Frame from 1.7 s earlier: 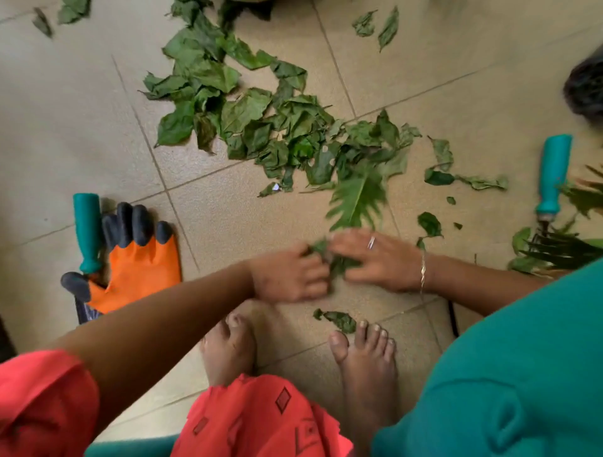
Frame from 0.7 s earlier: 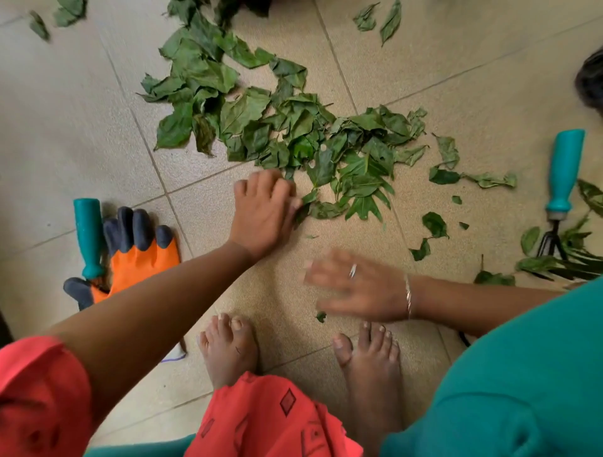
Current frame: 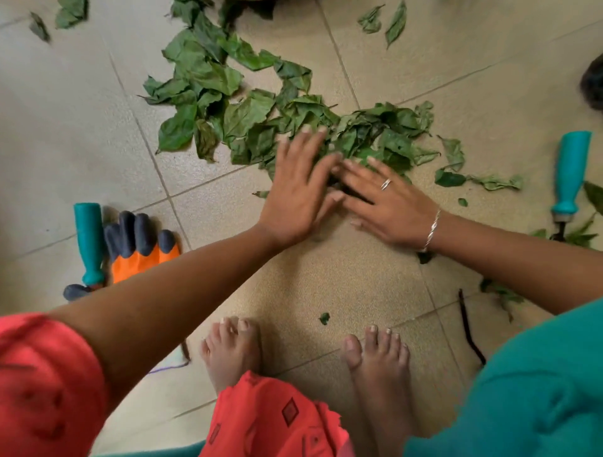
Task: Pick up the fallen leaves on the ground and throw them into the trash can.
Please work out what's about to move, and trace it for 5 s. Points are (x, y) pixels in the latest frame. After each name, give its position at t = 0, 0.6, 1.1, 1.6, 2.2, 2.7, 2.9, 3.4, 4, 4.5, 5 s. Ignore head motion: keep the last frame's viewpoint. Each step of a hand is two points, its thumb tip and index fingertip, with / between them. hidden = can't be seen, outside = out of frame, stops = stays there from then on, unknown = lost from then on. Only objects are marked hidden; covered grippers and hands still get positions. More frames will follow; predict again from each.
large pile of green leaves: (287, 122) (319, 139) (319, 139) (267, 101) (289, 72) (276, 73) (276, 73) (285, 71) (317, 82) (362, 57) (362, 57)
left hand: (344, 184)/(335, 150) (290, 306)/(322, 308) (330, 112)/(348, 56) (204, 69)/(175, 56) (64, 13)/outside (86, 8)/outside outside outside (226, 49)/(242, 35) (247, 38)/(263, 33) (208, 25)/(226, 17)
right hand: (349, 217)/(334, 183) (395, 241)/(386, 210) (428, 186)/(400, 156) (292, 164)/(269, 147) (242, 138)/(221, 89) (191, 135)/(174, 86) (148, 81)/(122, 27) (208, 92)/(198, 53) (249, 125)/(251, 95) (264, 167)/(248, 142) (249, 135)/(234, 116)

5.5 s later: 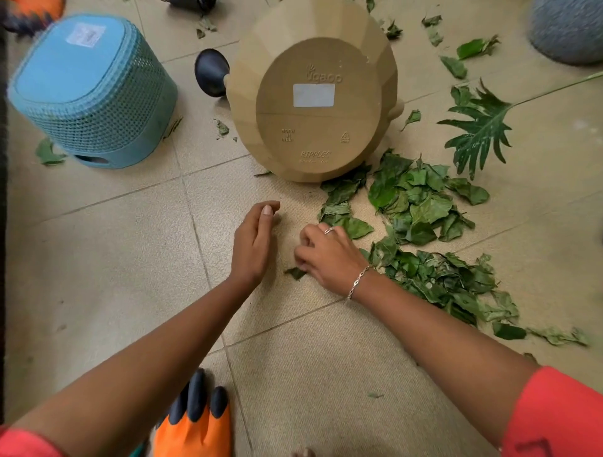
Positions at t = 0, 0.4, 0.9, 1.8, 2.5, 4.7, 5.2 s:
large pile of green leaves: (424, 240) (424, 240) (426, 217) (455, 192) (450, 194) stops
left hand: (267, 208)/(281, 205) (268, 214)/(278, 209) (305, 265)/(293, 228) (384, 326)/(407, 296) (455, 313)/(459, 283) outside outside
right hand: (299, 259)/(297, 250) (297, 270)/(294, 254) (363, 215)/(342, 186) (461, 257)/(430, 237) outside/(481, 443) outside outside

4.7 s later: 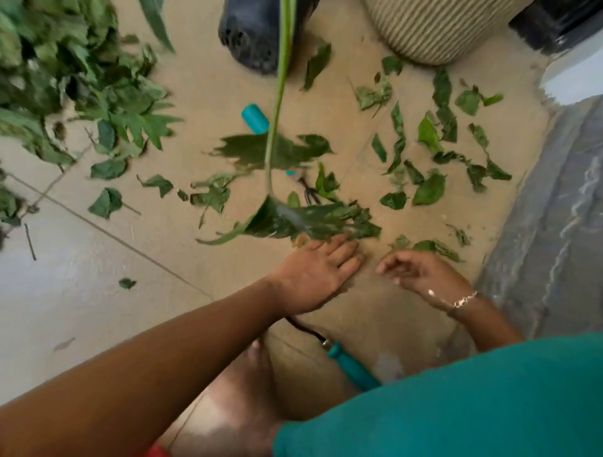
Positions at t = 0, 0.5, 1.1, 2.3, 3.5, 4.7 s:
small bunch of green leaves: (415, 179) (407, 182) (387, 180) (378, 153) (371, 166) (357, 179)
left hand: (341, 273)/(355, 246) (327, 265)/(339, 252) (319, 223)/(340, 176) (327, 168)/(334, 118) (315, 152)/(332, 109) (283, 145)/(284, 144)
right hand: (393, 284)/(376, 277) (403, 231)/(413, 200) (379, 191)/(395, 160) (410, 128)/(404, 103) (460, 127)/(475, 81) (367, 116)/(374, 91)

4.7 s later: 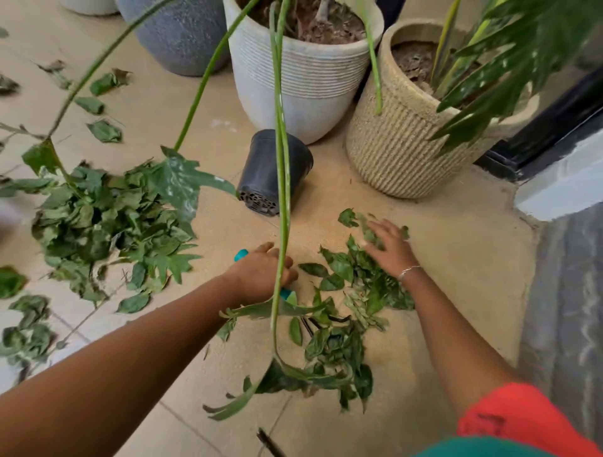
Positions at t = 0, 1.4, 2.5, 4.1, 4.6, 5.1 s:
teal-handled hand rake: (287, 296) (246, 250) (347, 248) (365, 266) stops
large pile of green leaves: (108, 224) (108, 224) (108, 224) hidden (100, 205) (104, 214)
small bunch of green leaves: (358, 297) (324, 288) (304, 308) hidden (177, 201) (188, 203)
left hand: (285, 274)/(287, 271) (223, 254)/(231, 237) (336, 237)/(344, 220) unknown
right hand: (360, 242)/(365, 221) (347, 218)/(355, 201) (328, 319)/(339, 294) unknown

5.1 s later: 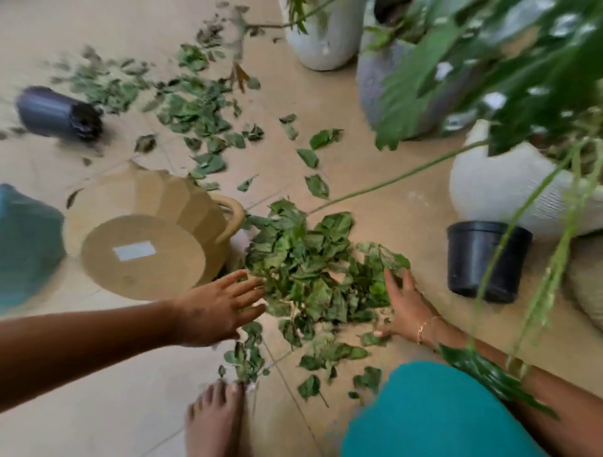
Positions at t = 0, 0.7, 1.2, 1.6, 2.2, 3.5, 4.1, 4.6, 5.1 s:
large pile of green leaves: (311, 269) (281, 258) (281, 258) (281, 258) (281, 258) (298, 211) (308, 209) (299, 201) (266, 184)
left hand: (221, 347)/(245, 309) (234, 421)/(235, 425) (224, 392)/(220, 368) (184, 340)/(190, 305) (178, 344)/(188, 311) (241, 316)/(239, 277) (242, 384)/(234, 370) (261, 253)/(273, 236) (196, 275)/(203, 254)
right hand: (375, 331)/(387, 266) (248, 368)/(242, 363) (244, 345)/(221, 339) (254, 368)/(223, 348) (245, 395)/(221, 384) (272, 257)/(275, 229) (327, 247)/(367, 239) (327, 219)/(362, 215) (247, 255)/(253, 229)

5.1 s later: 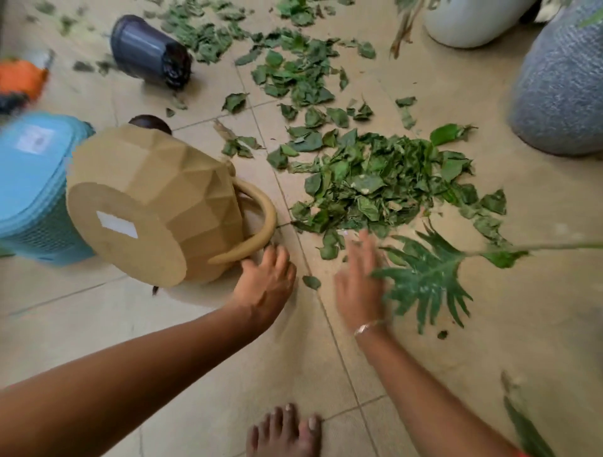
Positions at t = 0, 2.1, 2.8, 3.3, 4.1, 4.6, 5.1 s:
tan plastic watering can: (160, 205) hidden (157, 251) stops
large pile of green leaves: (377, 179) (377, 179) (377, 179) (375, 173) (334, 114) (339, 120) (339, 120)

